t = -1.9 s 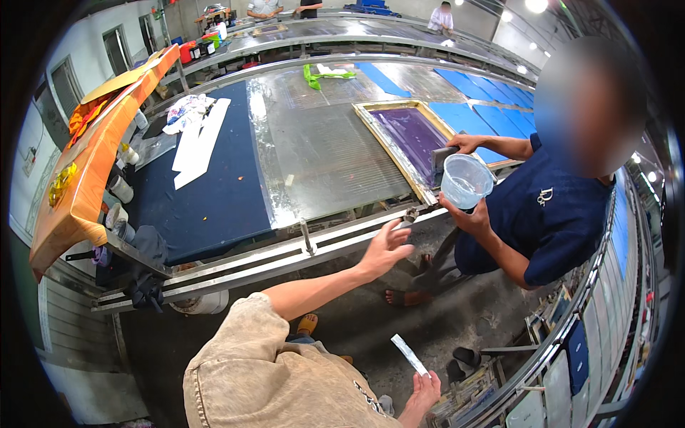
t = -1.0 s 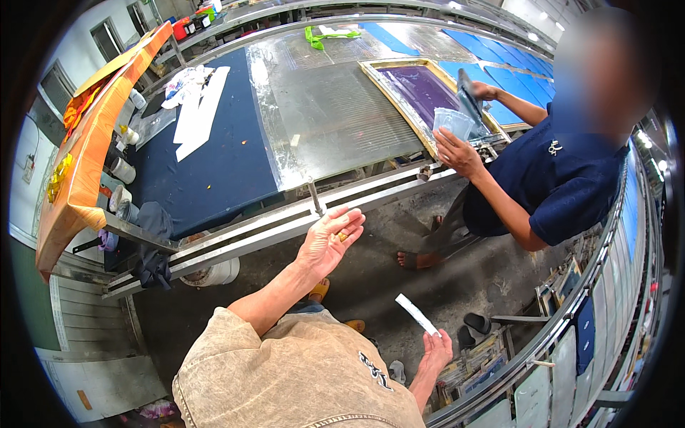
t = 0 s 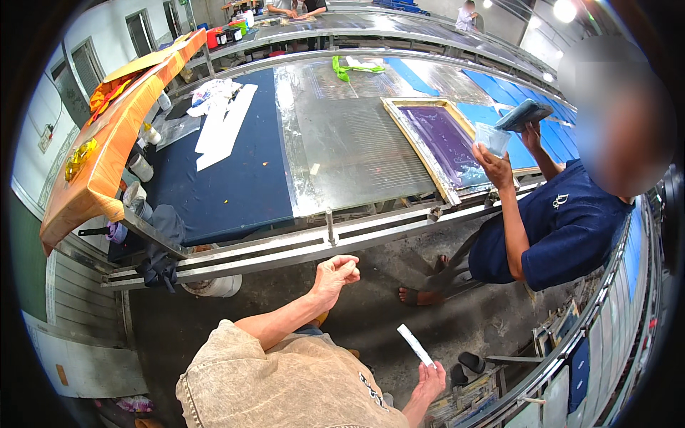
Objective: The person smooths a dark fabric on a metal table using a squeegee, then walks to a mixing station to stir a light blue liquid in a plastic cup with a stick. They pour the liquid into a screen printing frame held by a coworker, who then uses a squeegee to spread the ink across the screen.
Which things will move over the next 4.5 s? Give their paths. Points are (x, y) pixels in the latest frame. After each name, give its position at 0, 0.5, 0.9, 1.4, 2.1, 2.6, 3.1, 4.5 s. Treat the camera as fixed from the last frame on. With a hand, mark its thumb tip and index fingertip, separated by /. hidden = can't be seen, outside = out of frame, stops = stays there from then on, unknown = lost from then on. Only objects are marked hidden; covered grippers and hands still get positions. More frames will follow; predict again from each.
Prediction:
left hand: (354, 264)/(356, 260) (356, 290)/(356, 274) (355, 295)/(357, 285) (349, 300)/(350, 288) (345, 305)/(350, 293) (343, 306)/(348, 299) (345, 306)/(348, 302) (341, 302)/(344, 303)

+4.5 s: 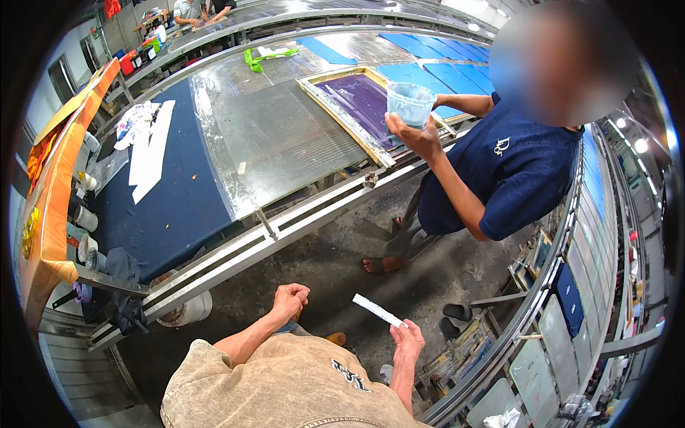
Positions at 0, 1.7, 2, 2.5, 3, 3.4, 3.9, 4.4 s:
left hand: (305, 291)/(308, 292) (300, 292)/(302, 293) (300, 291)/(302, 291) (294, 297)/(295, 288) (292, 294)/(294, 292) stops

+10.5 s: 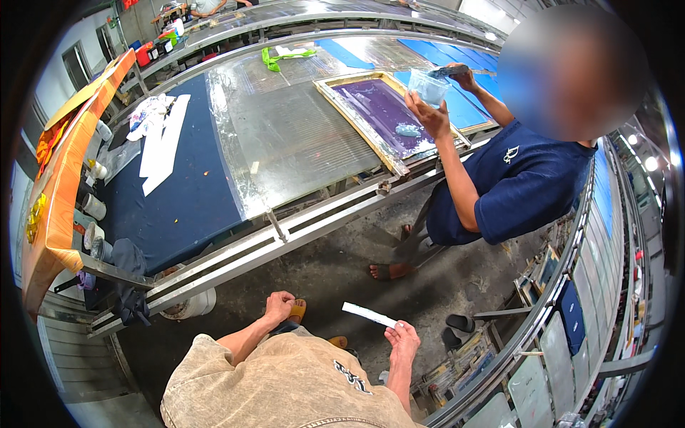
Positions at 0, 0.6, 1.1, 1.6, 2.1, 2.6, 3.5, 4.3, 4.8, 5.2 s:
white stirring stick: (370, 315) (385, 312) (397, 319) (394, 319) (400, 323) (398, 330) (398, 342) outside outside (132, 423)
plastic cup of light blue ink: (427, 89) (427, 89) (427, 89) (427, 89) (427, 89) (396, 207) (402, 309) outside hidden hidden
left hand: (291, 300)/(292, 297) (271, 292)/(276, 294) (282, 256)/(319, 258) (321, 302)/(322, 283) (314, 295)/(317, 290) (398, 273)/(362, 202) (364, 320)/(361, 247) outside outside outside
right hand: (398, 324)/(399, 321) (409, 325)/(410, 323) (418, 334)/(420, 332) (414, 335)/(416, 333) (420, 341)/(422, 339) (416, 349)/(418, 348) (411, 365)/(413, 364) outside outside (116, 414)/(115, 412)

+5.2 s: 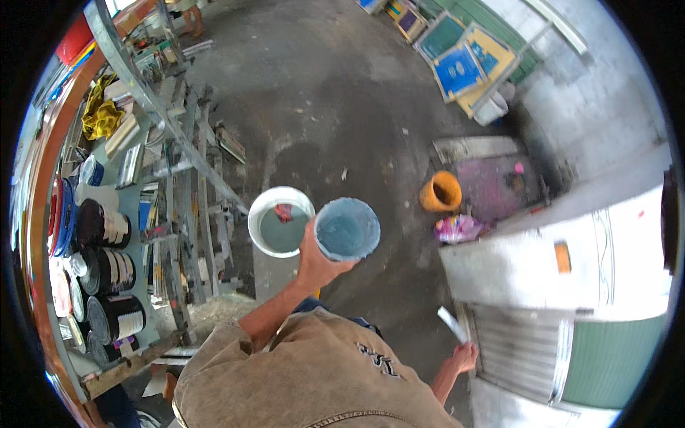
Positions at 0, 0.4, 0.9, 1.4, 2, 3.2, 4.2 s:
white stirring stick: (453, 324) (442, 213) (401, 87) (367, 57) (272, 3) (160, 11) (113, 43)
plastic cup of light blue ink: (346, 230) (361, 63) (333, 7) outside outside outside (103, 25)
left hand: (355, 259)/(324, 215) (344, 151)/(307, 124) (327, 84)/(291, 75) (292, 34)/(265, 28) (245, 20)/(223, 24) (170, 23)/(155, 26) (119, 47)/(106, 53)
right hand: (470, 341)/(471, 340) (460, 220)/(460, 220) (422, 90)/(422, 89) (383, 54)/(384, 54) outside (164, 7)/(163, 5) (117, 37)/(115, 37)

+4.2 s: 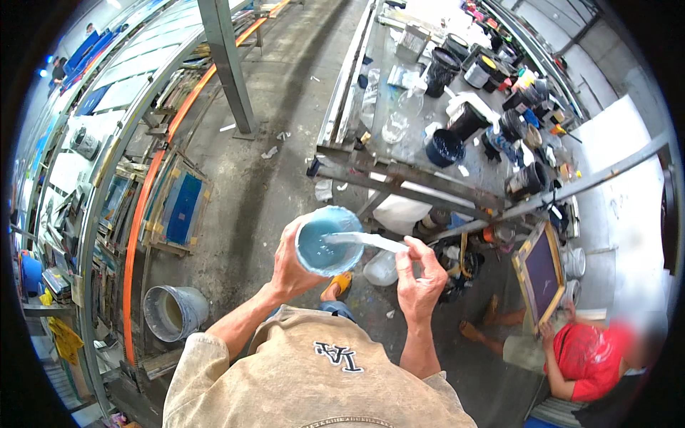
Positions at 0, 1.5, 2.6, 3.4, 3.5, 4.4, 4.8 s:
white stirring stick: (367, 240) (328, 129) (398, 144) (400, 140) stops
plastic cup of light blue ink: (330, 242) (296, 138) (368, 143) stops
clear plastic bottle: (402, 117) (408, 125) (423, 101) (410, 69) (409, 69) (410, 59) (412, 52)
left hand: (338, 268)/(310, 219) (307, 163)/(281, 121) (364, 172)/(354, 118) (365, 172)/(350, 118) stops
right hand: (400, 253)/(407, 240) (392, 132)/(415, 124) (443, 119)/(422, 96) (415, 89)/(400, 78) (414, 89)/(400, 79) (414, 84)/(403, 72) (415, 80)/(404, 67)

